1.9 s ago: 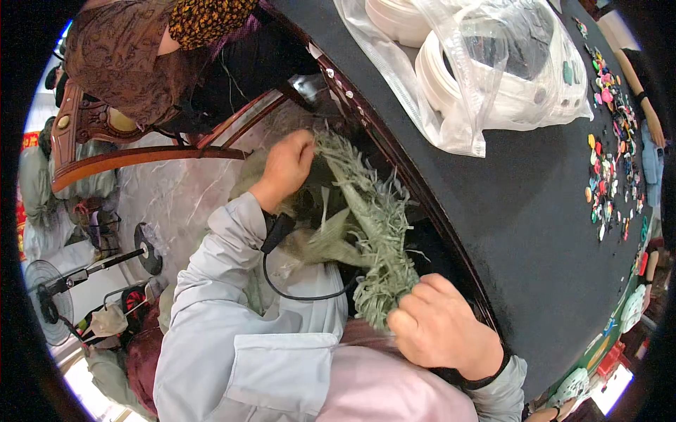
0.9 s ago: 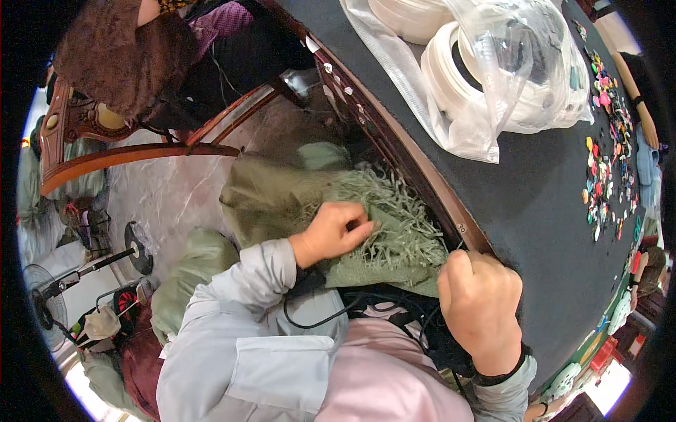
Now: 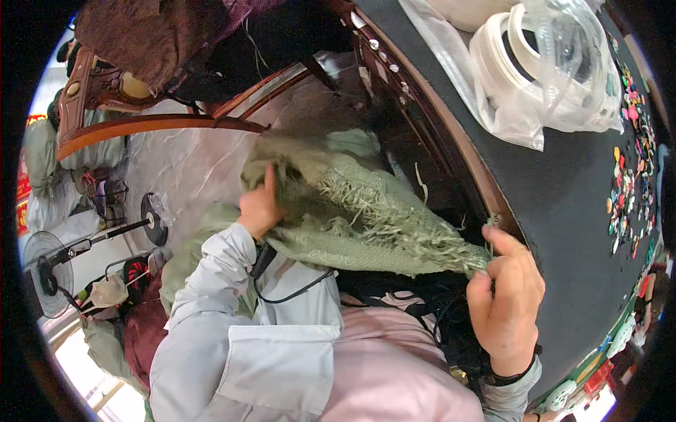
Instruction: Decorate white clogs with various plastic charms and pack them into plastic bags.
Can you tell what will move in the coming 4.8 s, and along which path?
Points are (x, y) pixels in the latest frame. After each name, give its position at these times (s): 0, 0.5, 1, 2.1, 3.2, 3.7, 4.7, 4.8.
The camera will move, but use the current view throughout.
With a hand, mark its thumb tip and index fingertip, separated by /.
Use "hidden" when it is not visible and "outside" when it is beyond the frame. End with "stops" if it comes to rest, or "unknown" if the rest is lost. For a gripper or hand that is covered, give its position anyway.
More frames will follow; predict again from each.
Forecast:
green woven sack: (349, 216) (340, 220) (366, 201) (391, 206) (448, 231) (446, 252) (439, 291) (439, 291)
left hand: (286, 212)/(262, 170) (256, 215)/(239, 203) (359, 205)/(364, 198) (445, 233)/(453, 223) (318, 174)/(323, 147) (264, 186)/(292, 144) (572, 195)/(571, 164) (401, 141)/(402, 127)
right hand: (481, 274)/(492, 270) (475, 289)/(486, 284) (459, 302)/(467, 305) (392, 259)/(398, 240) (426, 274)/(434, 273) (437, 245)/(446, 242) (546, 350)/(565, 354) (546, 347)/(564, 351)

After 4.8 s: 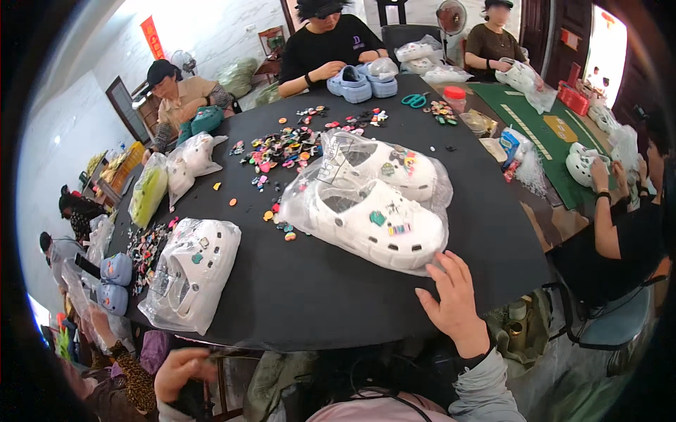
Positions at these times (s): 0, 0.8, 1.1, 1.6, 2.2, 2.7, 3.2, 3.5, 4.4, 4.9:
white clog with game controller charm: (378, 227) (378, 227) (385, 224) (335, 265) (343, 262) (348, 265) (344, 270) (343, 268) (370, 271) (363, 310)
white clog with pastel charms: (391, 171) (391, 171) (389, 171) (405, 229) (410, 224) (409, 222) (403, 228) (403, 226) (400, 206) (388, 233)
clear plastic slipper bag: (361, 203) (367, 199) (376, 200) (381, 257) (387, 273) (389, 271) (385, 276) (382, 276) (397, 255) (398, 274)
left hand: (199, 361)/(206, 355) (297, 223)/(294, 212) (316, 216)/(321, 217) (426, 367)/(452, 336) (299, 218)/(300, 213) (310, 224)/(313, 216) (307, 224)/(310, 216) (306, 224)/(309, 216) (296, 213)/(287, 203) (307, 224)/(323, 218)
right hand: (423, 291)/(432, 267) (478, 266)/(478, 266) (462, 307)/(461, 300) (468, 253)/(477, 224) (405, 354)/(403, 344) (415, 318)/(418, 296) (466, 320)/(466, 311) (425, 325)/(430, 295) (394, 262)/(398, 253) (404, 302)/(402, 292)

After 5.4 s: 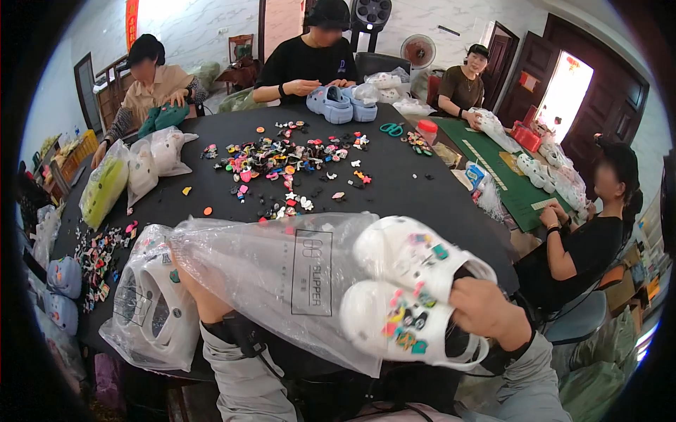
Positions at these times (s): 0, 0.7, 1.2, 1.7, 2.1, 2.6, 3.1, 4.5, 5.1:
white clog with game controller charm: (407, 325) (425, 278) stops
white clog with pastel charms: (420, 261) (422, 227) stops
clear plastic slipper bag: (280, 285) (279, 280) (287, 277) (290, 277) (293, 276) (301, 286) (298, 289) (281, 273) (305, 343)
left hand: (189, 242)/(203, 231) (206, 257)/(193, 239) (223, 262)/(198, 239) (219, 252)/(207, 233) (217, 258)/(214, 236) (247, 251)/(248, 241) (218, 241)/(229, 249) (262, 249)/(260, 241) (330, 297)/(341, 273)
right hand: (455, 311)/(450, 302) (491, 264)/(491, 261) (474, 301)/(476, 275) (475, 293)/(475, 271) (511, 303)/(504, 278) (351, 361)/(368, 282) (303, 347)/(295, 289) (317, 318)/(313, 298) (316, 333)/(309, 318)

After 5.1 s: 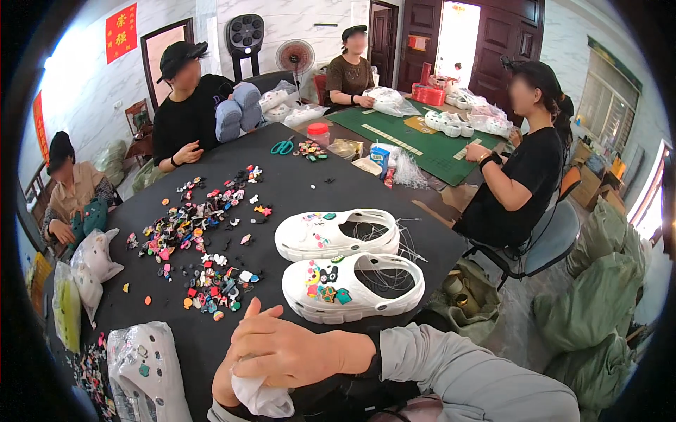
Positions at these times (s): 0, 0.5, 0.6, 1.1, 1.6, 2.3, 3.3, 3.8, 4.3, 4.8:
white clog with game controller charm: (351, 288) (351, 288) (351, 288) (351, 288) (351, 288) (351, 288) (351, 288) (351, 288) (343, 288) (348, 322)
white clog with pastel charms: (336, 235) (336, 235) (336, 235) (336, 235) (336, 235) (336, 235) (336, 235) (336, 235) (325, 235) (321, 271)
clear plastic slipper bag: (260, 392) (246, 369) (238, 360) (233, 342) (245, 331) (382, 215) (365, 219) (362, 219) (354, 223) (355, 248)
left hand: (264, 342)/(269, 315) (256, 328)/(253, 300) (251, 321)/(247, 294) (260, 335)/(246, 318) (255, 322)/(255, 306) (328, 354)/(320, 322) (334, 355)/(327, 329) (335, 353)/(328, 329) (331, 349)/(323, 327) (281, 314)/(263, 296)
right hand: (261, 382)/(242, 372) (268, 388)/(231, 335) (261, 383)/(230, 328) (257, 373)/(233, 323) (266, 340)/(244, 316) (391, 219)/(391, 205) (387, 223)/(382, 218) (390, 240)/(378, 223) (372, 263)/(360, 240) (381, 263)/(374, 263)

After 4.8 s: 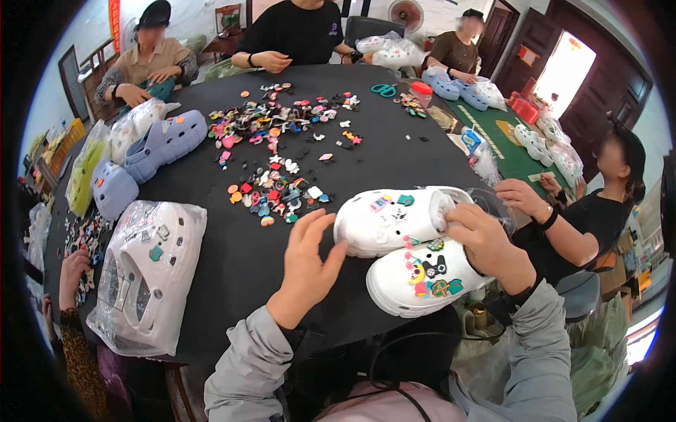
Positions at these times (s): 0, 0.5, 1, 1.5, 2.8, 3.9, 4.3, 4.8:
white clog with game controller charm: (426, 279) (426, 277) (428, 274) (490, 210) (554, 178) stops
white clog with pastel charms: (396, 219) (407, 214) (411, 213) (487, 163) hidden (564, 178) stops
clear plastic slipper bag: (440, 211) (448, 197) (456, 202) hidden hidden hidden hidden hidden
white clog with letter and teal shirt charms: (153, 274) (153, 274) (153, 274) (153, 274) (153, 274) (166, 267) (243, 269) (374, 320)
white clog with strawberry charm: hidden hidden hidden hidden (117, 274) (126, 255) (171, 223) (314, 235)
clear plastic slipper bag: (146, 279) (146, 279) (146, 279) (146, 279) (146, 279) (151, 274) (203, 246) (336, 263)
left hand: (342, 244)/(332, 219) (365, 257)/(356, 223) (350, 252)/(346, 232) (300, 231)/(283, 212) (138, 349)/(132, 343) (150, 266)/(129, 252) (180, 285)/(168, 264) (294, 311)/(297, 279)
right hand: (457, 237)/(452, 233) (454, 225)/(449, 210) (459, 228)/(460, 225) (518, 211)/(518, 207) (451, 251)/(451, 243) (401, 261)/(402, 253) (400, 265)/(406, 244) (427, 242)/(427, 238)

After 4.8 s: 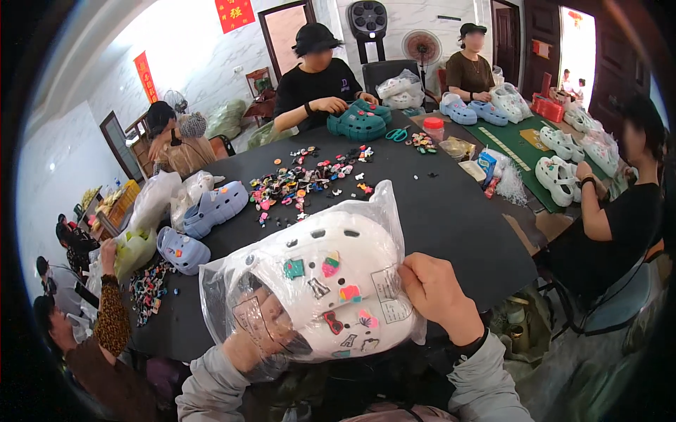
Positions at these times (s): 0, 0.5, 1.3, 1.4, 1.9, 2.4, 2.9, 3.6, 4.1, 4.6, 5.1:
white clog with letter and teal shirt charms: (343, 329) (329, 326) (420, 243) stops
white clog with strawberry charm: (312, 269) (294, 266) (371, 235) (376, 237) (368, 237) stops
clear plastic slipper bag: (312, 285) (414, 267) (600, 234) (587, 254) (475, 319) (413, 301) (432, 340) (456, 253) (415, 254) (427, 252) (424, 249)
left hand: (298, 324)/(300, 301) (284, 320)/(289, 300) (400, 235)/(379, 229) (409, 250)/(387, 240) (455, 364)/(475, 341) (410, 292)/(407, 279) (434, 338)/(435, 320) (396, 290)/(403, 269) (374, 243)/(369, 229) stops
right hand: (399, 269)/(403, 265) (526, 218)/(527, 227) (628, 279)/(630, 265) (619, 294)/(619, 281) (458, 367)/(491, 316) (417, 362)/(415, 345) (422, 350)/(442, 311) (465, 264)/(472, 240) (425, 270)/(418, 246) (435, 239)/(422, 201) (426, 226)/(432, 212)

